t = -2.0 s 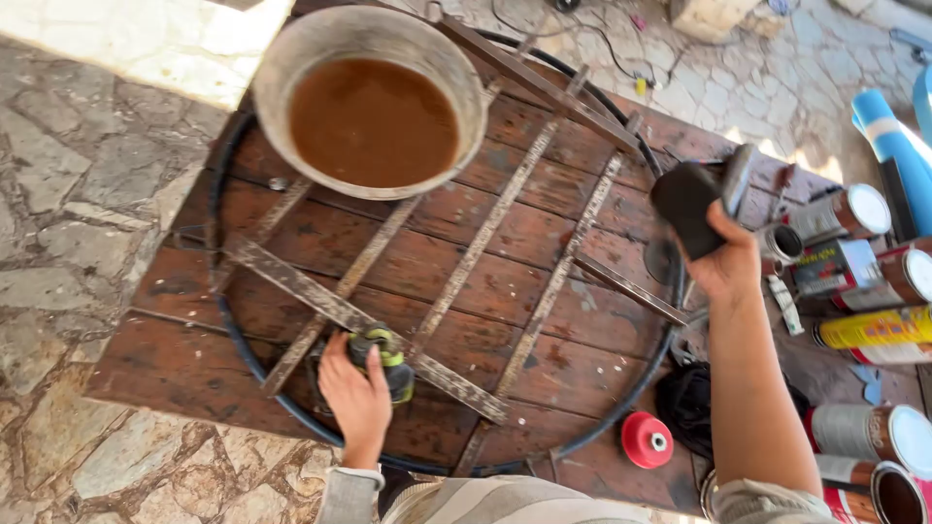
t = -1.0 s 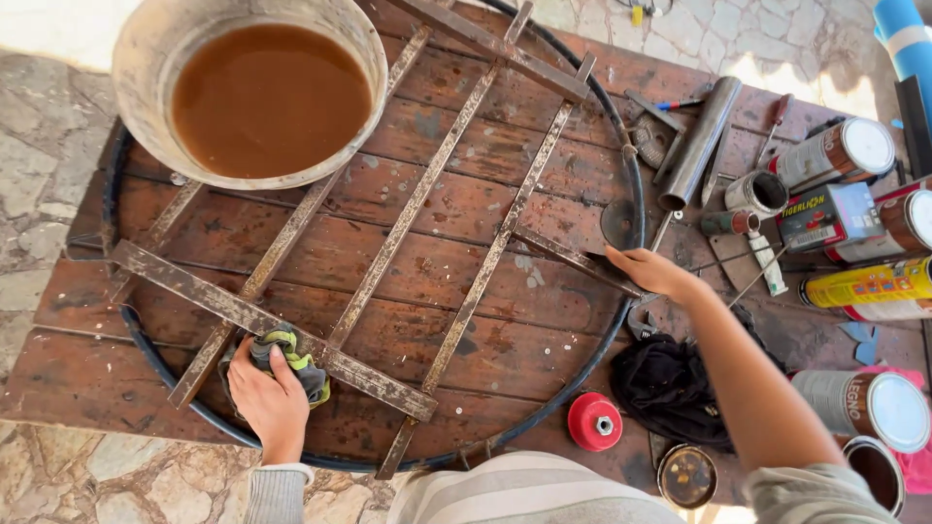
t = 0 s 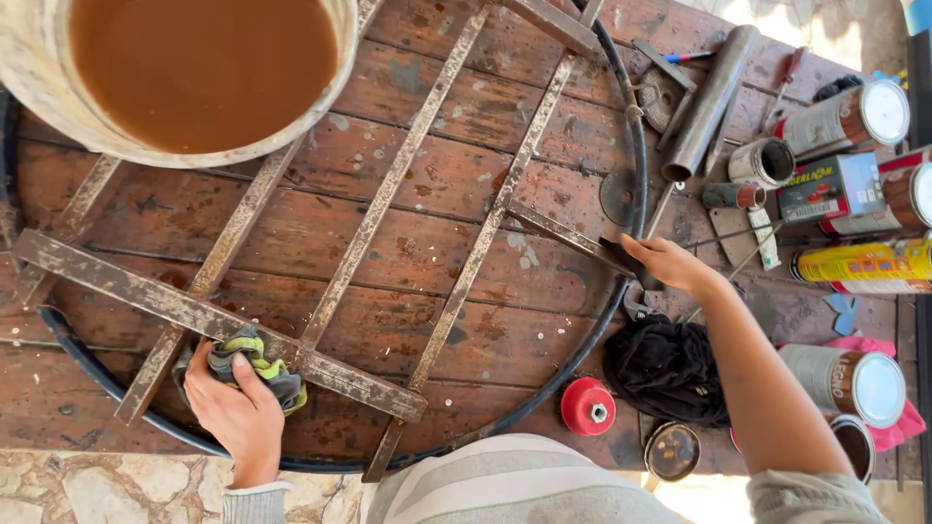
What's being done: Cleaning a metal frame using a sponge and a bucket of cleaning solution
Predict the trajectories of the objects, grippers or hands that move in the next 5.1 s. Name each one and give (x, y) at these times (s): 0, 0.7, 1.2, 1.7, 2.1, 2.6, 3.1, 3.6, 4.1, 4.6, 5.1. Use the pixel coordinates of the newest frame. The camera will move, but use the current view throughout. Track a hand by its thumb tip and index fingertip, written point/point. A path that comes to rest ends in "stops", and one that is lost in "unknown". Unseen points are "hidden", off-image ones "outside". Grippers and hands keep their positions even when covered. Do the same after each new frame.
black sanding sponge: (629, 261) (585, 238) (584, 237) (563, 226) (540, 218) (548, 219) (547, 224) (561, 227) (561, 226) (549, 225) (564, 234)
right hand: (621, 238)/(630, 251) (575, 213)/(582, 227) (572, 212)/(579, 223) (555, 196)/(563, 211) (527, 190)/(532, 194) (536, 189)/(553, 216) (534, 195)/(540, 214) (551, 198)/(554, 205) (559, 202)/(556, 202) (545, 204)/(549, 238) (559, 224)/(570, 243)

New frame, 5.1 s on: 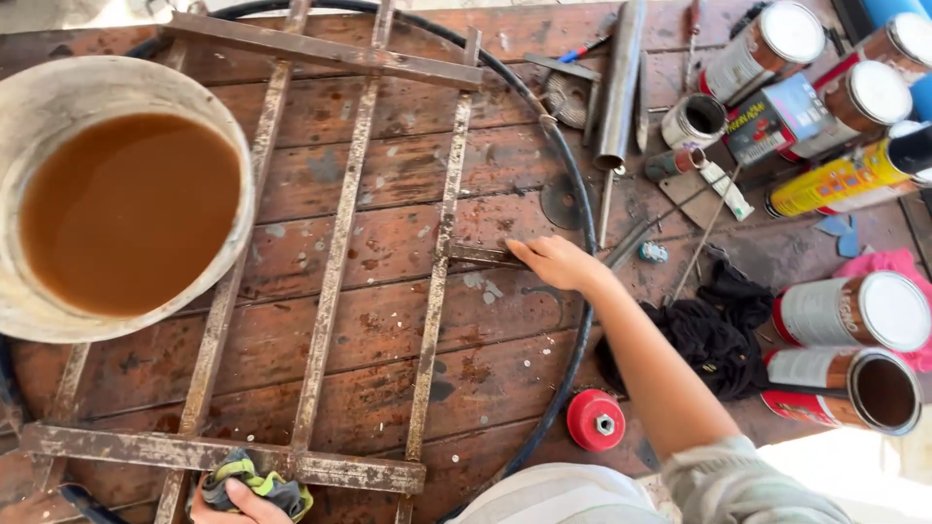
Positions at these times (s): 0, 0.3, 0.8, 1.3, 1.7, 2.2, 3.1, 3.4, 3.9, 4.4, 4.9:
black sanding sponge: (521, 256) (558, 258) (592, 268) (610, 264) (600, 267) (597, 270) (574, 263) (582, 260) (479, 250) (500, 251) (569, 255)
right hand: (511, 250)/(532, 262) (545, 241)/(551, 246) (580, 244)/(585, 251) (605, 247)/(595, 245) (598, 248)/(591, 247) (589, 251)/(584, 250) (572, 245)/(564, 240) (575, 243)/(567, 239) (474, 240)/(478, 238) (491, 236)/(523, 261) (556, 241)/(582, 258)

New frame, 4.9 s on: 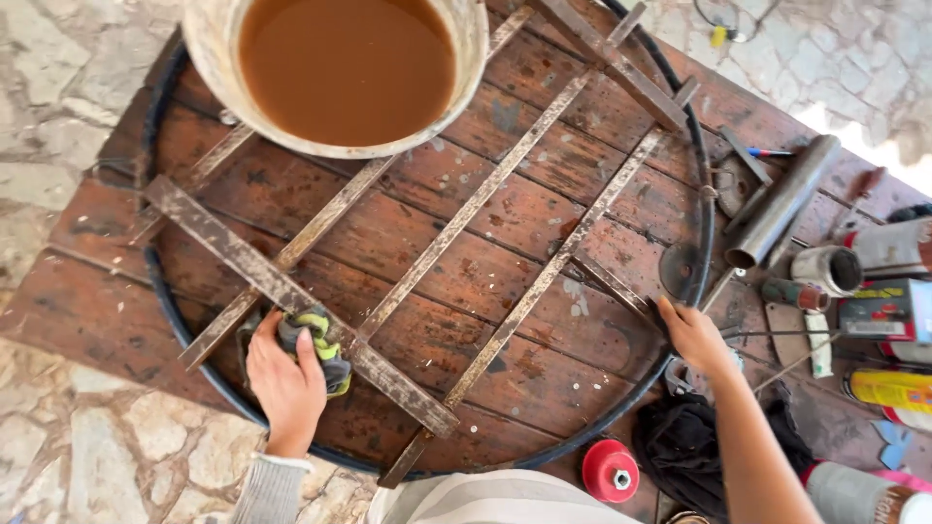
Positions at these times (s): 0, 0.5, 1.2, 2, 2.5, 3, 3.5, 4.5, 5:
black sanding sponge: (660, 319) (660, 318) (656, 314) (750, 432) (768, 477) (772, 465) (825, 484) (454, 325) (395, 91)
grey and yellow-green rag: (313, 349) (316, 344) (309, 349) (590, 247) (624, 284) (683, 321) (557, 261) (259, 400) (167, 408)
left hand: (302, 334)/(276, 317) (304, 331)/(275, 313) (285, 334)/(266, 326) (620, 277)/(614, 243) (677, 299)/(639, 304) (688, 285)/(674, 301) (615, 245)/(621, 251) (256, 431)/(278, 403) unknown
right hand: (659, 300)/(666, 328) (663, 300)/(679, 331) (655, 293)/(672, 318) (797, 438)/(768, 417) (819, 489)/(766, 456) (827, 476)/(773, 448) (892, 501)/(840, 462) (480, 279)/(443, 281) (360, 85)/(402, 60)

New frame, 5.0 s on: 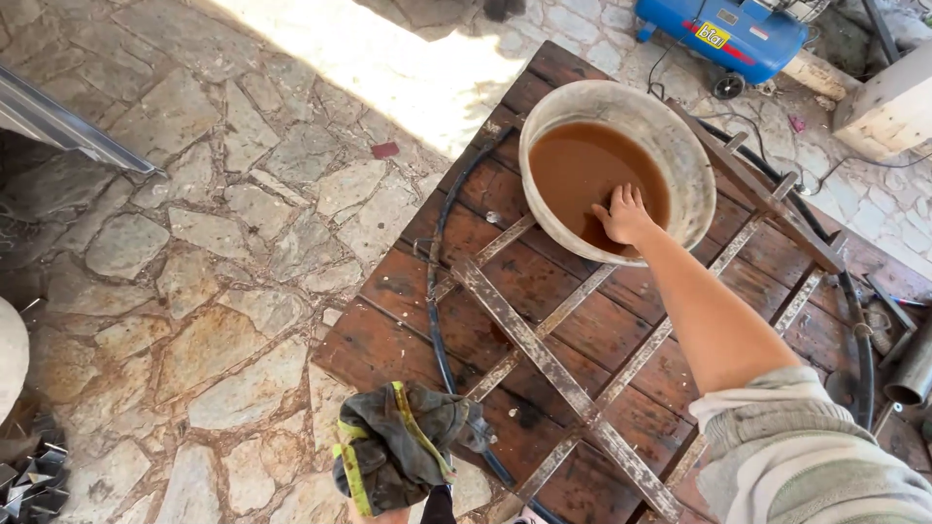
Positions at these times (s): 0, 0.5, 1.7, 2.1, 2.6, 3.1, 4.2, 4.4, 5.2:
black sanding sponge: (612, 208) (599, 188) (503, 280) (501, 287) (494, 291) (540, 343) (577, 387) (565, 373) (601, 412)
grey and yellow-green rag: (405, 441) (343, 427) (416, 287) (412, 292) (411, 292) (412, 300) (410, 295) stops
right hand: (591, 201)/(617, 187) (593, 169)/(608, 168) (511, 274)/(504, 273) (502, 275)/(488, 268) (496, 271)/(480, 255) (531, 310)/(512, 295) (579, 352)/(548, 340) (574, 344)/(544, 332) (611, 380)/(575, 369)

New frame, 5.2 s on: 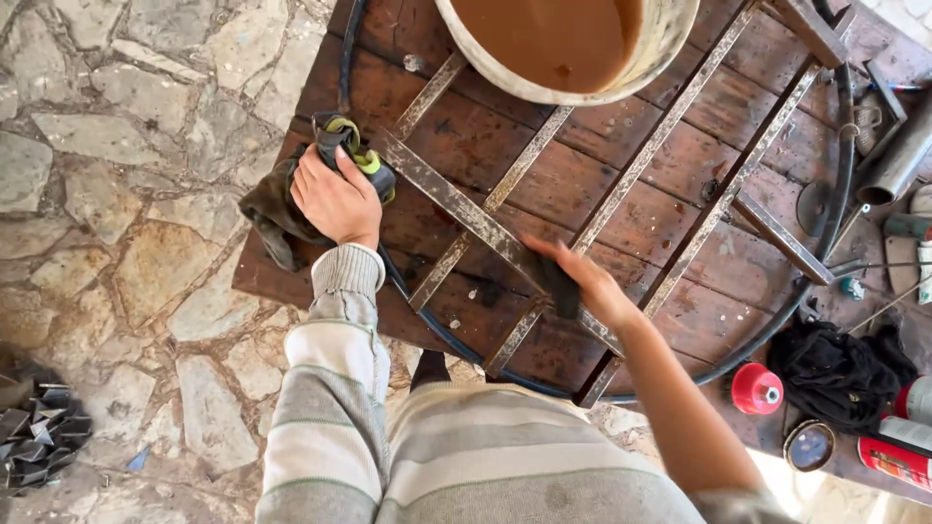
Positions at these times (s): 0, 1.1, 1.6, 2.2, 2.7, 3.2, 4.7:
black sanding sponge: (558, 284) hidden hidden (679, 384) (659, 368) (665, 370) (664, 312)
left hand: (339, 152)/(319, 147) (598, 34)/(583, 29) unknown
right hand: (566, 249)/(528, 241) (590, 300)/(567, 276) (576, 312)/(553, 291) (677, 359)/(635, 334) (658, 343)/(617, 322) (666, 344)/(623, 326) (696, 306)/(680, 301)

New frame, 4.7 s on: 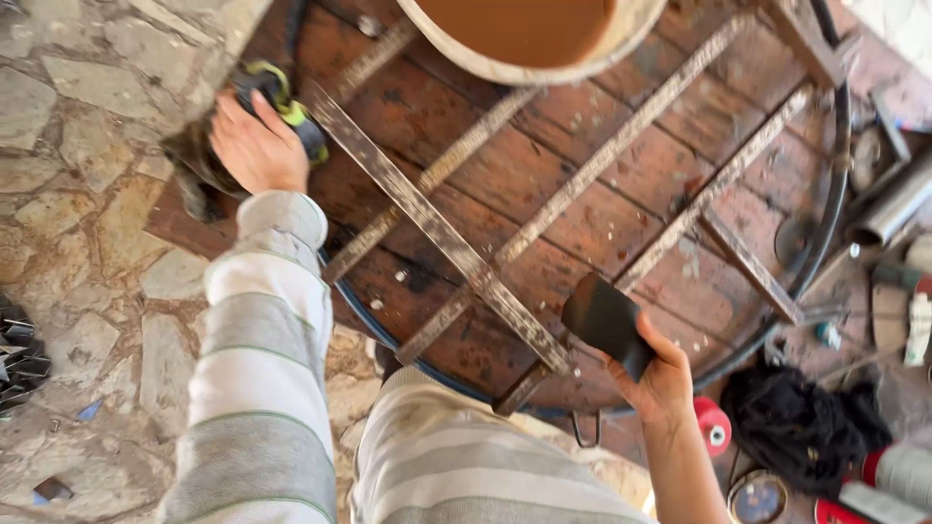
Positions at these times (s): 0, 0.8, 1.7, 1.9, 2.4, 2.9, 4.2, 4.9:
black sanding sponge: (609, 323) outside (516, 302) (543, 332) (531, 326) (539, 323) (590, 378) (583, 369)
left hand: (255, 94)/(237, 95) (289, 104)/(266, 98) (278, 99)/(254, 92) (274, 97)/(251, 91) (271, 101)/(249, 97) (268, 101)/(246, 96) (253, 97)/(235, 94) (251, 96)/(243, 98)
right hand: (641, 321)/(628, 314) outside (503, 315)/(509, 276) (527, 343)/(536, 309) (517, 328)/(510, 299) (528, 314)/(517, 301) (578, 375)/(560, 341) (577, 373)/(561, 345)

